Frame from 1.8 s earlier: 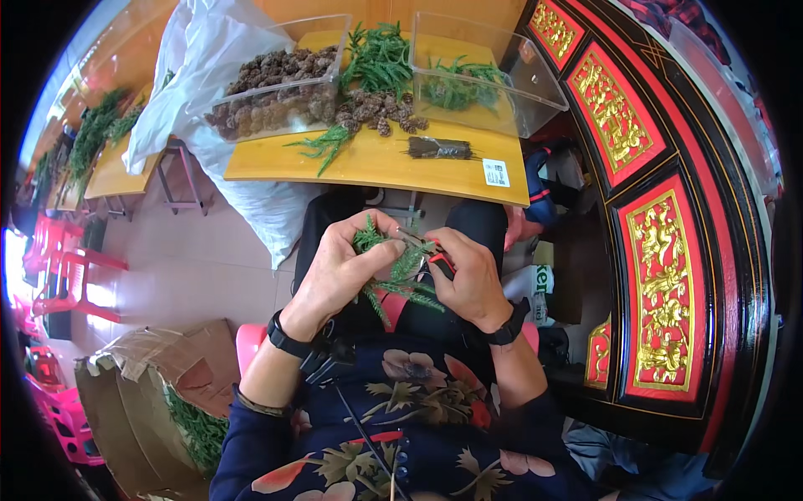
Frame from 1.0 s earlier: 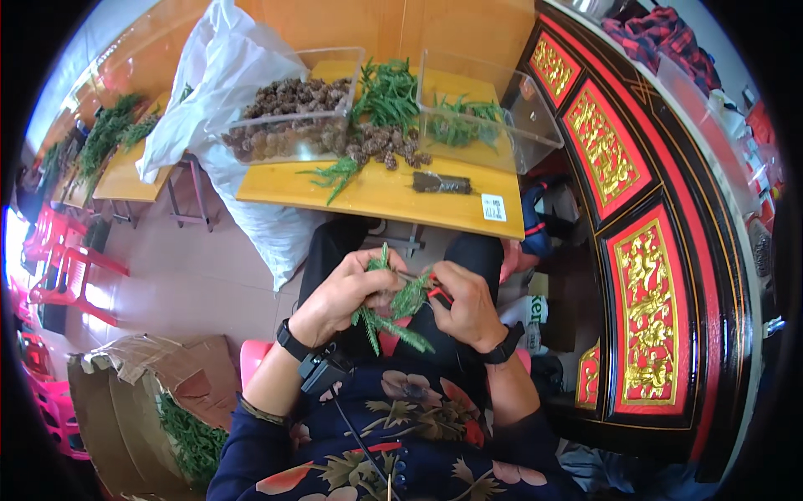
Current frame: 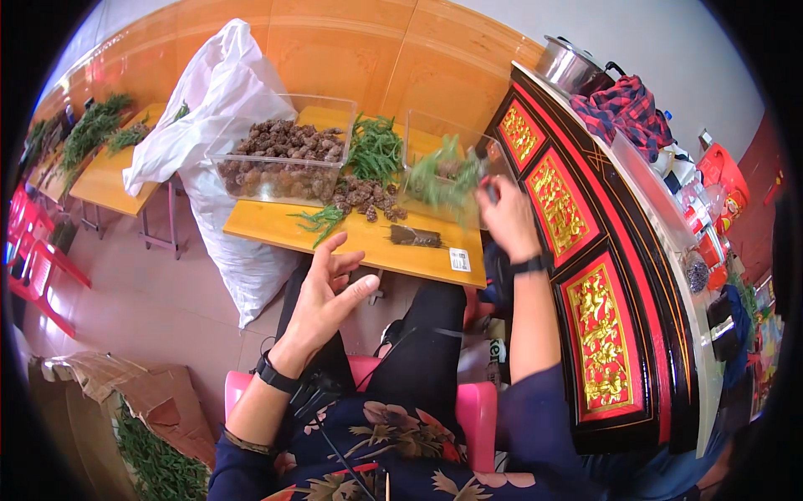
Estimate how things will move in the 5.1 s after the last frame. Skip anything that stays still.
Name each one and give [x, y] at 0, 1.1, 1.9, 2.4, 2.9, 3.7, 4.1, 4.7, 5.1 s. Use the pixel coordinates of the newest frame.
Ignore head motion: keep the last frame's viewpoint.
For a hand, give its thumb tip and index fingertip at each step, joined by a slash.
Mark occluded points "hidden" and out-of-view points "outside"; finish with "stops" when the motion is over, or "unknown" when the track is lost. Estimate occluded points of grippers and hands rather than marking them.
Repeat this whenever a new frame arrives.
red-handled pliers: [486, 185] hidden [469, 234] [471, 248] stops
small brown pine cone: hidden hidden hidden [435, 251] [402, 306] [385, 312] [387, 298] [398, 296] [407, 300]
thin piece of wire: hidden hidden hidden [450, 238] hidden hidden [396, 295] [411, 302] [415, 301]
left hand: [375, 281]/[352, 242] [383, 213]/[379, 208] [415, 202]/[414, 197] [432, 240]/[436, 236] [400, 296]/[404, 302] [385, 318]/[380, 275] [394, 307]/[387, 293] [404, 304]/[396, 291] [411, 305]/[406, 292]
right hand: [483, 195]/[489, 185] [463, 233]/[462, 227] [481, 216]/[480, 218] [459, 233]/[458, 234] [404, 288]/[402, 288] [388, 317]/[388, 307] [404, 303]/[399, 296] [419, 304]/[420, 300] [419, 303]/[421, 298]

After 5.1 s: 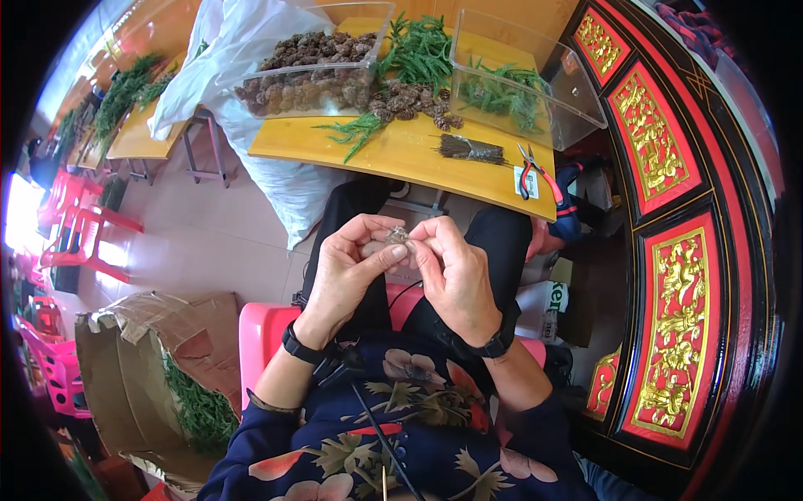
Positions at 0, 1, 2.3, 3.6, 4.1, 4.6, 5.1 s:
left hand: [401, 245]/[399, 224] [380, 231]/[390, 220] [381, 234]/[397, 231] [400, 233]/[403, 208] [398, 234]/[400, 211] [400, 238]/[391, 204] [402, 241]/[397, 211]
right hand: [415, 244]/[417, 236] [422, 253]/[430, 252] [433, 248]/[436, 242] [433, 243]/[435, 241] stops

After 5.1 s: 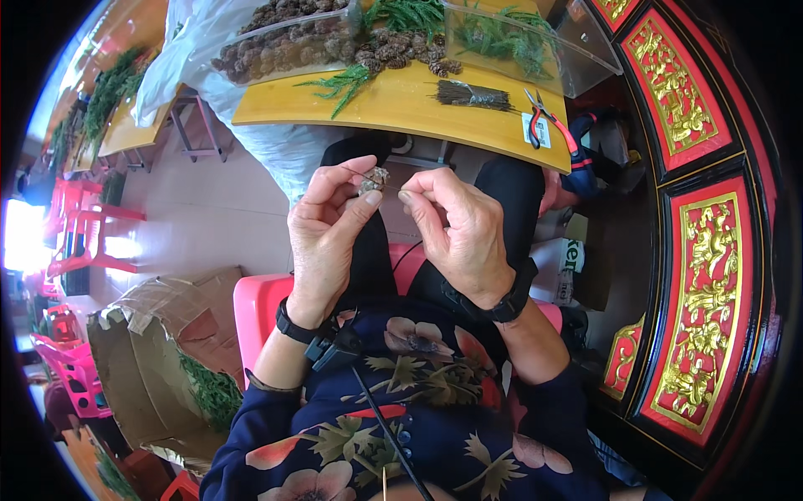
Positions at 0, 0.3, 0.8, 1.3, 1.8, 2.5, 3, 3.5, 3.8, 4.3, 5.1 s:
small brown pine cone: [374, 182] [380, 181] [389, 181] [391, 190] [383, 196] [382, 193] [394, 199] [403, 230] [410, 230] [405, 229] [392, 213]
thin piece of wire: [389, 187] [395, 193] [400, 194] [391, 201] [398, 201] [395, 201] [409, 194] [418, 211] [426, 201] [407, 187] [403, 174]
left hand: [378, 198]/[369, 160] [382, 200]/[374, 165] [388, 193]/[384, 171] [371, 184]/[376, 176] [355, 179]/[371, 173] [356, 178]/[375, 170] [366, 180]/[389, 176] [386, 195]/[404, 211] [400, 203]/[407, 197] [400, 212]/[401, 182] [386, 195]/[399, 189]
right hand: [414, 193]/[419, 191] [413, 200]/[420, 199] [415, 202]/[424, 202] [408, 206]/[413, 204] [418, 200]/[423, 196] [415, 208]/[420, 202] [433, 192]/[434, 185] [441, 199]/[445, 193] [447, 191]/[452, 187] [421, 197]/[412, 192] [415, 176]/[405, 194]

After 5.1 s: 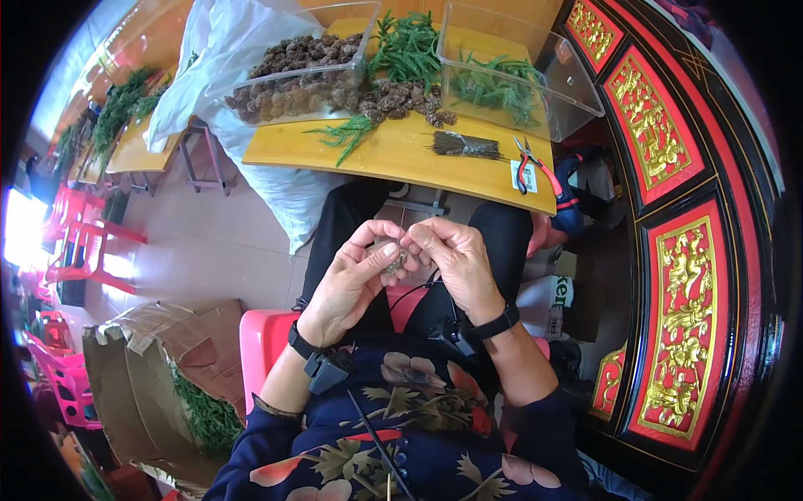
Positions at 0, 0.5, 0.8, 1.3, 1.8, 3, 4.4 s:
thin piece of wire: [403, 228] [412, 248] [409, 243] [408, 231] [410, 232] hidden hidden
left hand: [390, 245]/[400, 240] [393, 251]/[395, 253] [395, 255]/[393, 246] [401, 251]/[389, 227] [402, 248]/[411, 255] [397, 254]/[399, 260] [388, 253]/[391, 264]
right hand: [412, 229]/[404, 243] [416, 227]/[410, 246] [415, 228]/[422, 227] [412, 238]/[408, 239] [413, 241]/[415, 239] [420, 254]/[410, 247] [414, 257]/[402, 248]

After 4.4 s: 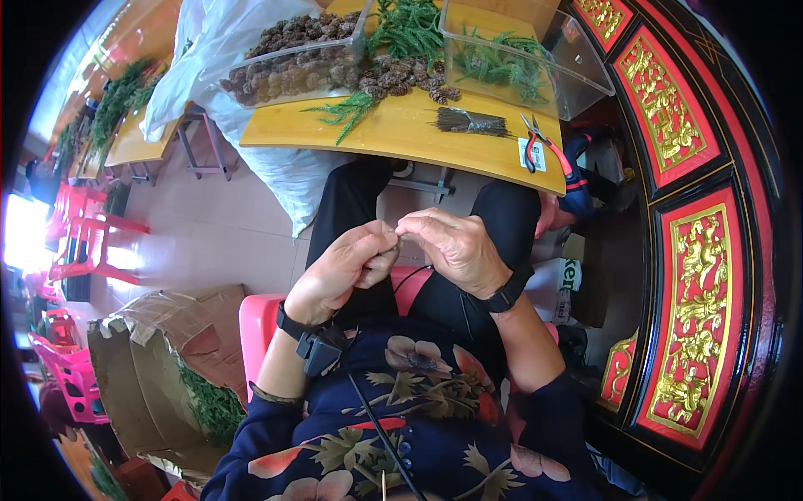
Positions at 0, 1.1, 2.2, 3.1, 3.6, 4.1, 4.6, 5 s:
small brown pine cone: hidden [384, 254] [381, 222] [449, 189] [457, 193] [458, 192] [449, 177] [432, 211]
green fir sprig: [348, 110] [348, 110] [348, 110] [348, 110] [355, 84] [364, 55] [352, 96] [425, 150]
left hand: [390, 234]/[392, 246] [392, 242]/[397, 254] [388, 225]/[392, 235] [370, 62]/[367, 71] [368, 100]/[363, 90] [360, 64]/[357, 72] [311, 95]/[326, 87] [389, 161]/[404, 141]
right hand: [418, 238]/[405, 228] [418, 246]/[403, 230] [398, 218]/[393, 216] [474, 175]/[467, 178] [482, 177]/[472, 184] [482, 179]/[472, 185] [477, 153]/[466, 153] [447, 193]/[450, 194]

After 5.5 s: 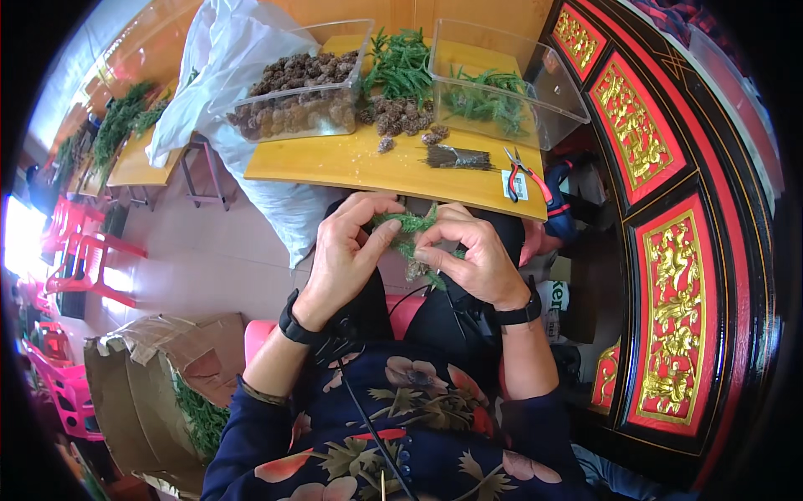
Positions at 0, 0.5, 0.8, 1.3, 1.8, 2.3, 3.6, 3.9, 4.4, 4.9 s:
small brown pine cone: [418, 267] [418, 264] [417, 262] [407, 250] [411, 242] hidden [371, 308] [369, 301] [365, 290] [372, 291]
green fir sprig: [409, 233] [399, 231] [416, 230] [415, 233] [408, 229] [386, 240] [349, 322] [356, 280] [353, 309] [357, 297]
left hand: [390, 229]/[394, 209] [393, 235]/[386, 228] [400, 232]/[393, 226] [402, 225]/[408, 225] [401, 224]/[410, 222] [406, 239]/[404, 236] [383, 282]/[391, 283] [378, 258]/[379, 255] [380, 264]/[387, 262] [385, 265]/[387, 268]
right hand: [420, 258]/[427, 250] [423, 250]/[431, 245] [430, 246]/[436, 242] [415, 238]/[427, 232] unknown

